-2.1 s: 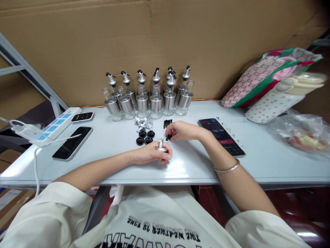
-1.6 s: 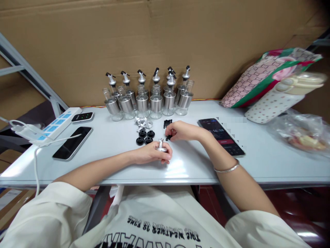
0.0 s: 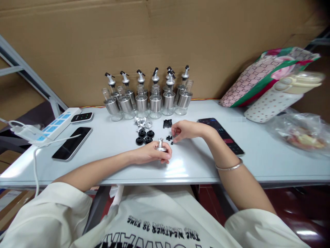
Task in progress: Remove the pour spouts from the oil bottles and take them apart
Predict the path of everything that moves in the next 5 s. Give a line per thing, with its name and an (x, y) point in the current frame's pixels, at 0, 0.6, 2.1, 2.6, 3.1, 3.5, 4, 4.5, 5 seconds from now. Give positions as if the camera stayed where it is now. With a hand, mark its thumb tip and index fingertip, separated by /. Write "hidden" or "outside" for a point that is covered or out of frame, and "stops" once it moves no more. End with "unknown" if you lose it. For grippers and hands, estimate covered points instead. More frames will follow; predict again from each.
right hand: (175, 142)/(175, 138) (171, 144)/(170, 136) (170, 137)/(166, 139) (170, 138)/(169, 138) (170, 137)/(168, 137) (169, 133)/(169, 134) (168, 135)/(169, 136) (169, 135)/(170, 136) (171, 136)/(172, 134)

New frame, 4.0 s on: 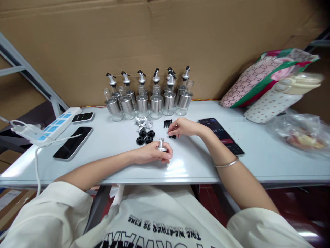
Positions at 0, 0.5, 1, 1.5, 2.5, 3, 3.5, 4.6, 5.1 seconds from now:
silver spout cone: (161, 145) (161, 146) (161, 146) (161, 146) (160, 143) (146, 131) (154, 128) (144, 125) (151, 124)
black round spout stopper: hidden hidden hidden hidden (159, 154) (159, 141) (159, 129) (150, 125) (155, 123)
left hand: (173, 159)/(169, 157) (173, 159)/(169, 157) (173, 159)/(168, 157) (173, 159)/(169, 157) (168, 145)/(170, 156) (151, 136)/(153, 132) (155, 134)/(152, 128) (146, 119)/(133, 128) (148, 125)/(145, 128)
right hand: (168, 135)/(169, 136) (169, 135)/(170, 136) (172, 136)/(172, 134) (175, 136)/(172, 131) (161, 136)/(161, 139) (146, 139)/(153, 134) (156, 118)/(160, 130) (150, 129)/(150, 128) (157, 116)/(158, 121)

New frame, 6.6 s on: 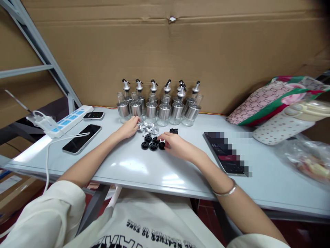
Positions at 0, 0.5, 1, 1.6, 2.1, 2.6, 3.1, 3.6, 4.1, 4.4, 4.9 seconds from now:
glass oil bottle with steel sleeve: (177, 112) (177, 112) (177, 112) (177, 112) (177, 112) (176, 111) (185, 114) (189, 114) (196, 115) (193, 118) (186, 121)
silver and black pour spout: (181, 92) (181, 92) (181, 92) (181, 92) (181, 92) (183, 92) (201, 91) (210, 93) (225, 94) (221, 95) (208, 98)
left hand: (137, 125)/(140, 124) (149, 128)/(150, 122) (151, 131)/(152, 125) (152, 131)/(152, 125) (163, 147)/(168, 141) (163, 119)/(163, 102) (164, 112)/(168, 102) (147, 104)/(150, 94) (132, 102)/(129, 93) (136, 107)/(130, 98) (142, 109)/(141, 102)
right hand: (168, 146)/(157, 141) (162, 143)/(156, 137) (164, 133)/(158, 131) (161, 136)/(158, 134) (180, 102)/(181, 97) (179, 95)/(181, 91) (195, 92)/(197, 89) (204, 94)/(205, 93) (219, 92)/(219, 93) (213, 95)/(214, 94) (201, 99)/(203, 96)

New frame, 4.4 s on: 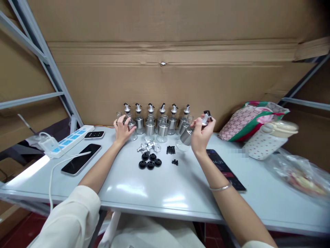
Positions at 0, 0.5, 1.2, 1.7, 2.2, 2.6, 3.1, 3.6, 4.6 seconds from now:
glass oil bottle with steel sleeve: (186, 137) (181, 140) (174, 146) (166, 158) (169, 169) (169, 164) (157, 160) (162, 152) (175, 129)
silver and black pour spout: (206, 118) (196, 121) (186, 128) (184, 129) (182, 130) (180, 125) (180, 137) hidden hidden
glass oil bottle with steel sleeve: (119, 129) (124, 129) (128, 129) stops
left hand: (136, 126)/(130, 118) (141, 128)/(140, 122) (184, 154)/(182, 129) (178, 156)/(171, 148) (175, 165)/(179, 156) (177, 157)/(178, 149) (171, 162)/(172, 156) (174, 146)/(169, 139) (152, 121)/(150, 109)
right hand: (200, 118)/(201, 117) (190, 122)/(192, 119) (171, 125)/(181, 128) (154, 109)/(166, 127) (181, 84)/(191, 115) (194, 85)/(193, 114) (173, 95)/(171, 116) (175, 106)/(179, 114) (176, 120)/(182, 122)

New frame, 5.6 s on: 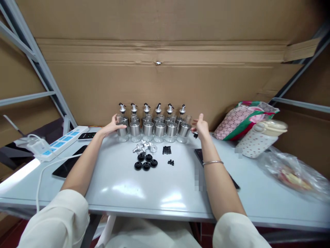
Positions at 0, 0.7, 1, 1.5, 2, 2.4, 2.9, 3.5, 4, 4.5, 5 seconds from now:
silver and black pour spout: (195, 134) (191, 137) (190, 138) (190, 138) (187, 137) (185, 136) (161, 154) (154, 152) (153, 154) (152, 152) (151, 152)
left hand: (127, 126)/(119, 114) (129, 132)/(121, 117) (131, 133)/(115, 116) (133, 136)/(121, 117) (131, 136)/(119, 118) (136, 131)/(132, 122) (158, 165)/(162, 159) (151, 157)/(154, 151) (151, 158)/(156, 150) (153, 158)/(153, 146) (152, 156)/(152, 149)
right hand: (201, 112)/(192, 120) (188, 124)/(184, 127) (188, 126)/(185, 129) (186, 126)/(185, 130) unknown

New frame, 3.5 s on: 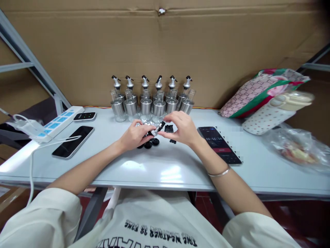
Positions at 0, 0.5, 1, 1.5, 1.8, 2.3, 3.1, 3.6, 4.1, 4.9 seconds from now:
silver and black pour spout: (156, 131) (155, 132) (154, 131) (152, 131) (152, 131) (152, 134) (152, 137) (153, 140) (147, 135) (148, 135)
black spout lever: (162, 125) (163, 127) (161, 124) (159, 123) (157, 125) (157, 127) (158, 130) (161, 131) (178, 126) (186, 131)
left hand: (152, 136)/(156, 130) (152, 136)/(158, 129) (155, 137)/(154, 124) (153, 135)/(153, 128) (149, 136)/(152, 130) (157, 139)/(150, 135) (160, 145)/(151, 139) (158, 145)/(150, 141) (152, 140)/(147, 134) (153, 142)/(148, 135)
right hand: (158, 132)/(163, 123) (155, 134)/(164, 130) (157, 128)/(160, 128) (156, 132)/(158, 125) (156, 133)/(154, 123) (155, 134)/(155, 127) (153, 136)/(159, 133) (160, 126)/(161, 133) (180, 125)/(177, 127) (193, 131)/(186, 131)

